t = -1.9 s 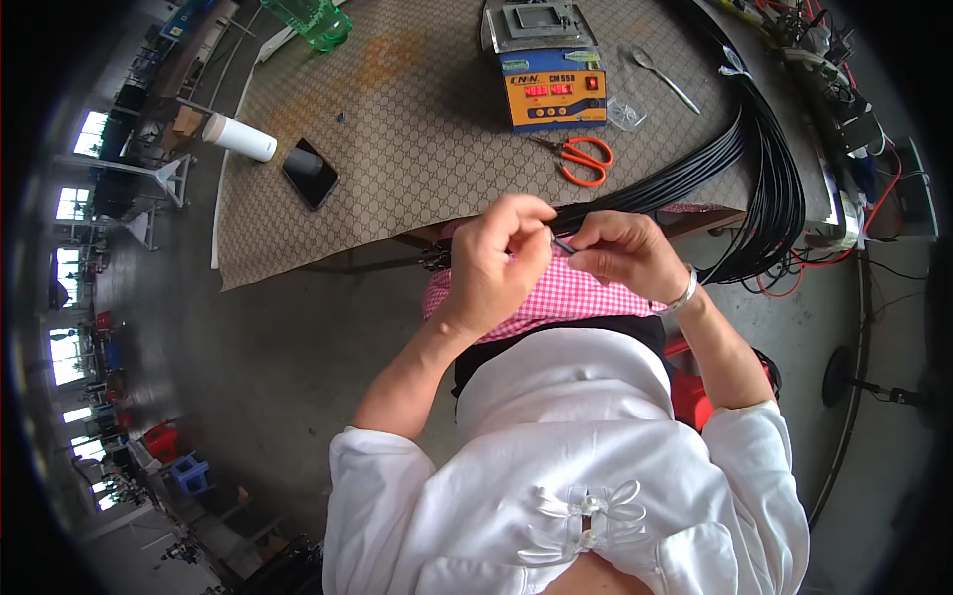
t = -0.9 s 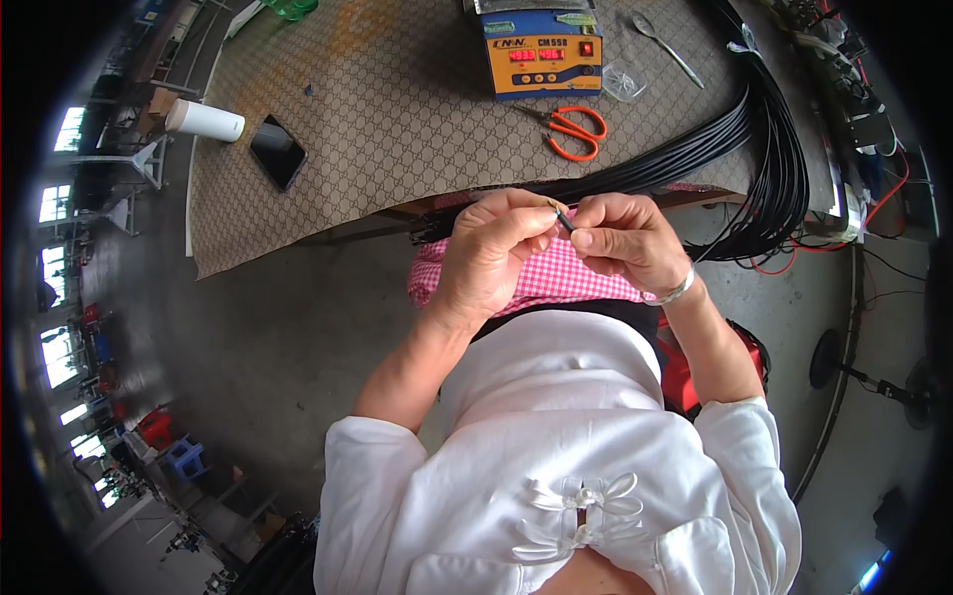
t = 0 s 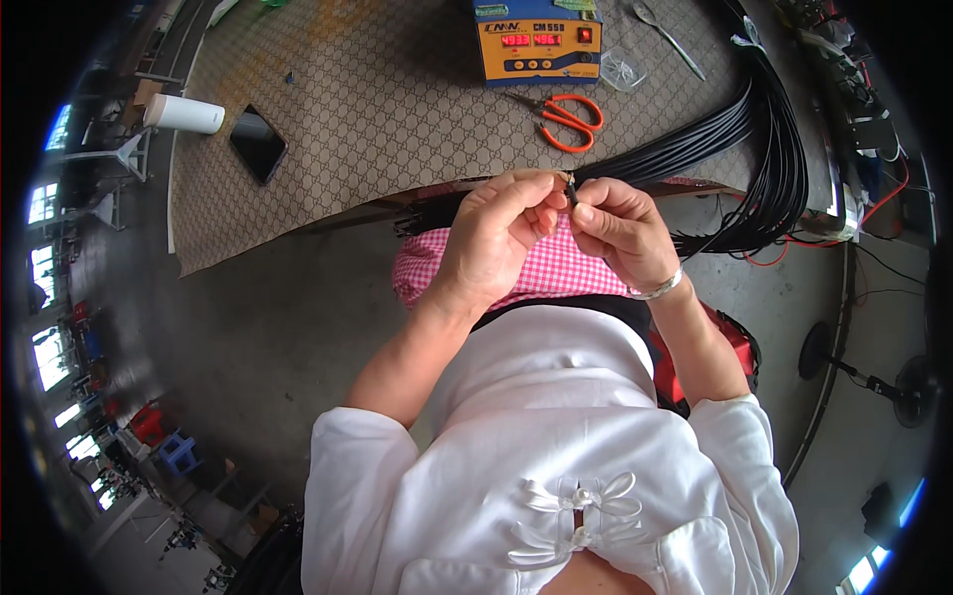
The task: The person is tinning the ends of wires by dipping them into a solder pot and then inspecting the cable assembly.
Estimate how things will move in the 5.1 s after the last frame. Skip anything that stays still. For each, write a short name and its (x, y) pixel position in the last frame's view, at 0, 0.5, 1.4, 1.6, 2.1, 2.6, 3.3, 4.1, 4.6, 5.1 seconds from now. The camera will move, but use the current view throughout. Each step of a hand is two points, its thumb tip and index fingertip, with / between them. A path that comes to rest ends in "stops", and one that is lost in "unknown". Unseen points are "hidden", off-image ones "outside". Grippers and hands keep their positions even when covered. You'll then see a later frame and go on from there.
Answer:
left hand: (535, 178)/(556, 183) (546, 194)/(556, 184) (541, 169)/(554, 179) (522, 157)/(546, 179) (531, 163)/(549, 172) (545, 179)/(560, 165) (542, 172)/(555, 166) stops

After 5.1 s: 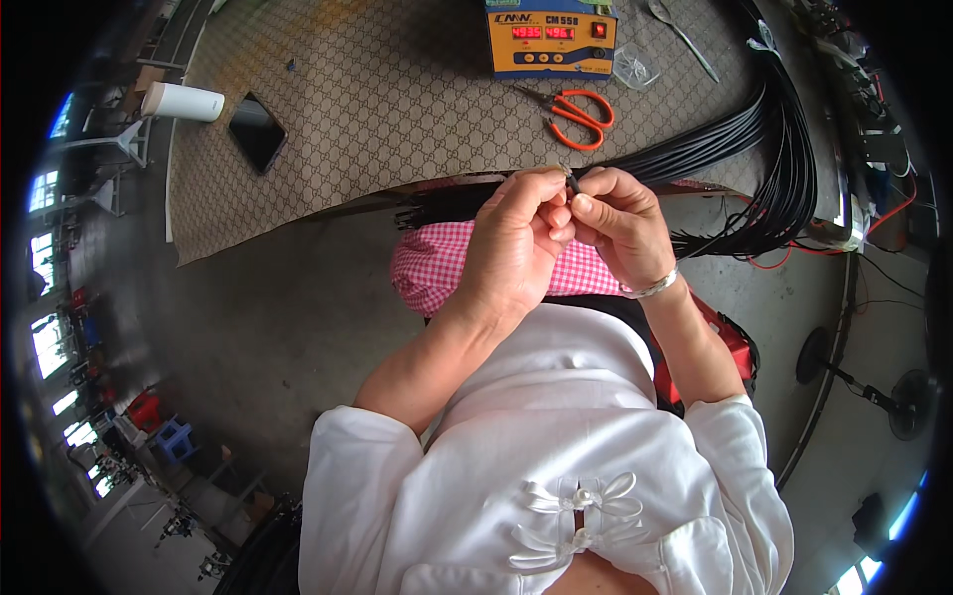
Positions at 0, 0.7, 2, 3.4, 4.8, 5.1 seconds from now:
left hand: (548, 171)/(552, 186) (551, 175)/(558, 165) (546, 155)/(553, 155) (543, 162)/(549, 159) (529, 149)/(537, 169) (519, 138)/(548, 160)
right hand: (583, 196)/(582, 194) (581, 190)/(595, 182) (582, 196)/(587, 195) (569, 196)/(578, 187) (563, 194)/(568, 185) (573, 189)/(573, 178)

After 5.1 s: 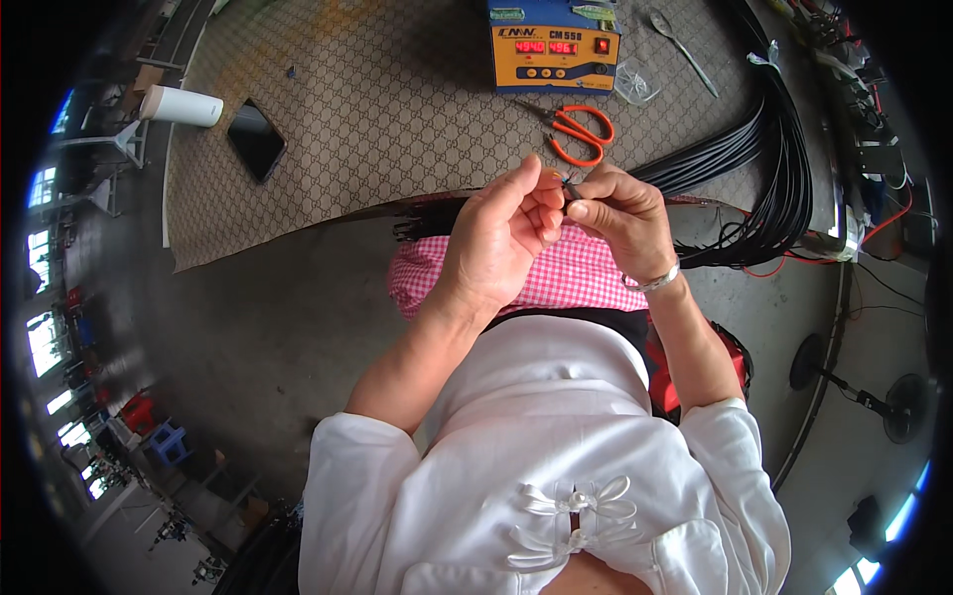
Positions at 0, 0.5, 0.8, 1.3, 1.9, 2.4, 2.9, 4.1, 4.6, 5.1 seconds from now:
single black cable: (573, 190) (578, 181) (606, 162) (662, 93) (660, 92) (664, 90) (661, 87) (714, 98) (710, 97) (727, 103)
left hand: (523, 157)/(551, 180) (541, 167)/(561, 177) (537, 165)/(556, 167) (523, 174)/(530, 174) (518, 172)/(526, 170) (516, 175)/(524, 172) (517, 174)/(525, 173) (518, 166)/(528, 168) stops
right hand: (574, 207)/(574, 196) (584, 200)/(583, 190) (613, 176)/(614, 167) (674, 95)/(674, 92) (676, 91)/(673, 87) (676, 92)/(673, 87) (674, 89)/(670, 83) outside outside outside

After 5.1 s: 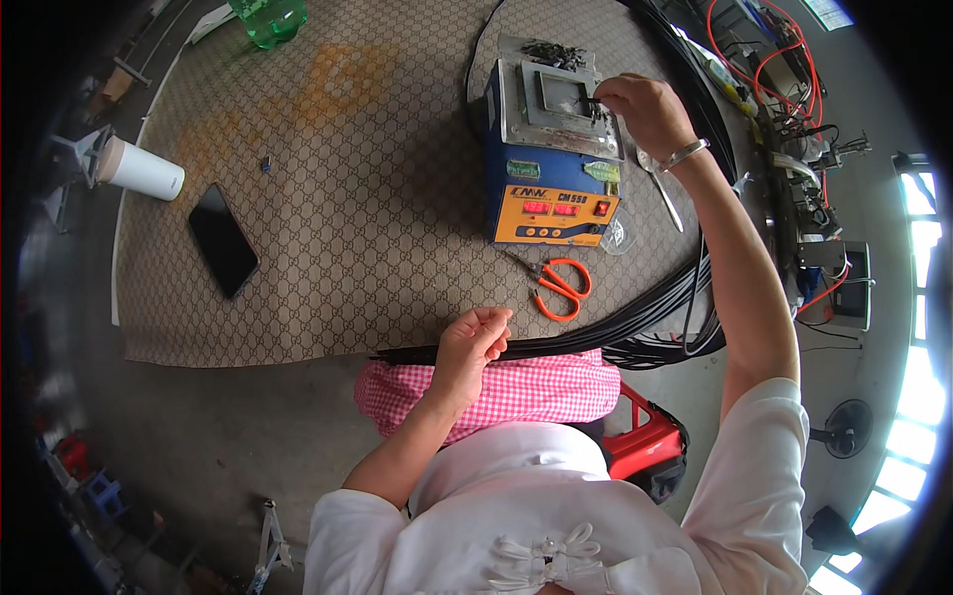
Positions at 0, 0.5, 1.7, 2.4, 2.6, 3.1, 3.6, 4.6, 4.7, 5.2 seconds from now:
single black cable: (698, 260) (699, 261) (661, 243) (660, 239) (659, 240) (661, 239) (658, 240) (623, 311) stops
right hand: (606, 94)/(600, 92) (599, 92)/(593, 91) (603, 102)/(604, 105) (611, 111)/(612, 105) (616, 115)/(618, 108) (615, 110)/(615, 106) (604, 110)/(605, 106) (602, 224)/(599, 224) (599, 228)/(595, 230) (589, 230)/(586, 228)

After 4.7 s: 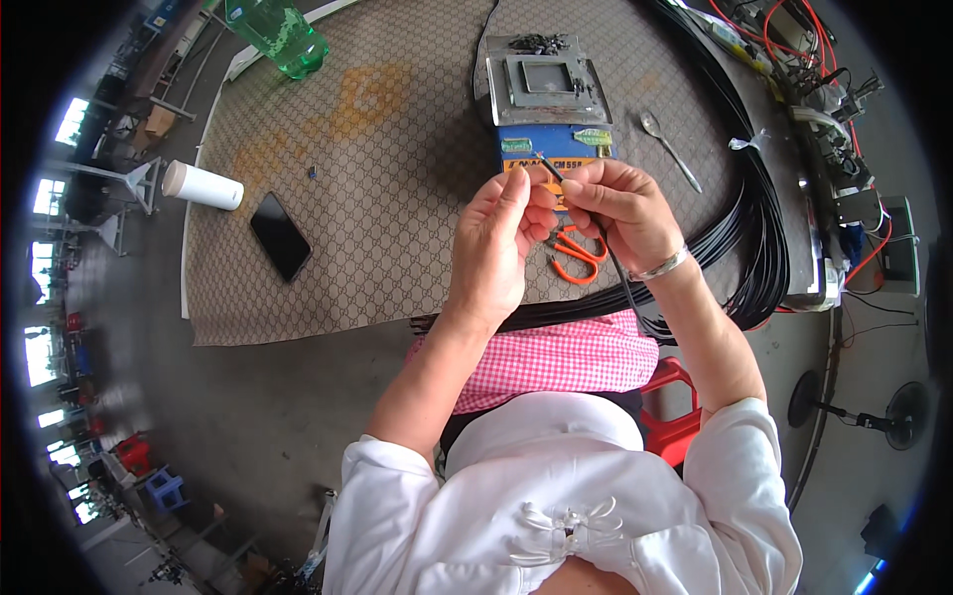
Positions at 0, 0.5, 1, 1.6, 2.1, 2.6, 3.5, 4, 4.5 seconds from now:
single black cable: (615, 260) (615, 262) (657, 222) (658, 220) (646, 213) (641, 205) (686, 213) (697, 213) (651, 199)
left hand: (512, 171)/(546, 172) (509, 157)/(539, 172) (515, 207)/(535, 208) (514, 223)/(532, 223) (512, 218)/(528, 218) (515, 204)/(526, 202) unknown
right hand: (574, 181)/(573, 184) (566, 184)/(566, 184) (594, 99)/(597, 93) (587, 85)/(585, 88) (587, 99)/(585, 90) (595, 108)/(588, 100) (584, 79)/(583, 81) (583, 73)/(582, 76) (588, 99)/(584, 96)

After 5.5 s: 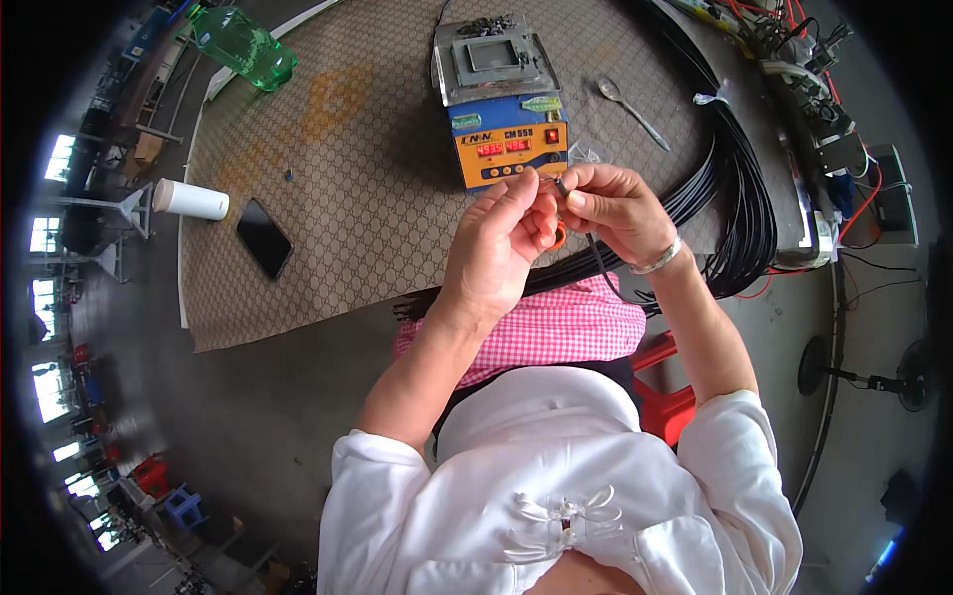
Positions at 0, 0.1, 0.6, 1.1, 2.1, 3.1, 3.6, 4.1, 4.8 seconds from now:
single black cable: (599, 260) (599, 265) (602, 285) (613, 297) (616, 296) hidden hidden hidden hidden
left hand: (517, 172)/(546, 188) (524, 176)/(546, 194) (533, 188)/(557, 204) (581, 226)/(594, 216) (595, 251)/(602, 234) (576, 301)/(578, 287) (593, 295)/(602, 268) (539, 296)/(539, 286) (569, 308)/(565, 300)
right hand: (574, 192)/(559, 191) (577, 197)/(561, 194) (587, 209)/(570, 209) (607, 227)/(592, 226) (605, 257)/(606, 245) (684, 213)/(680, 228) (711, 191)/(713, 210) (629, 333)/(624, 322) (597, 307)/(596, 289)

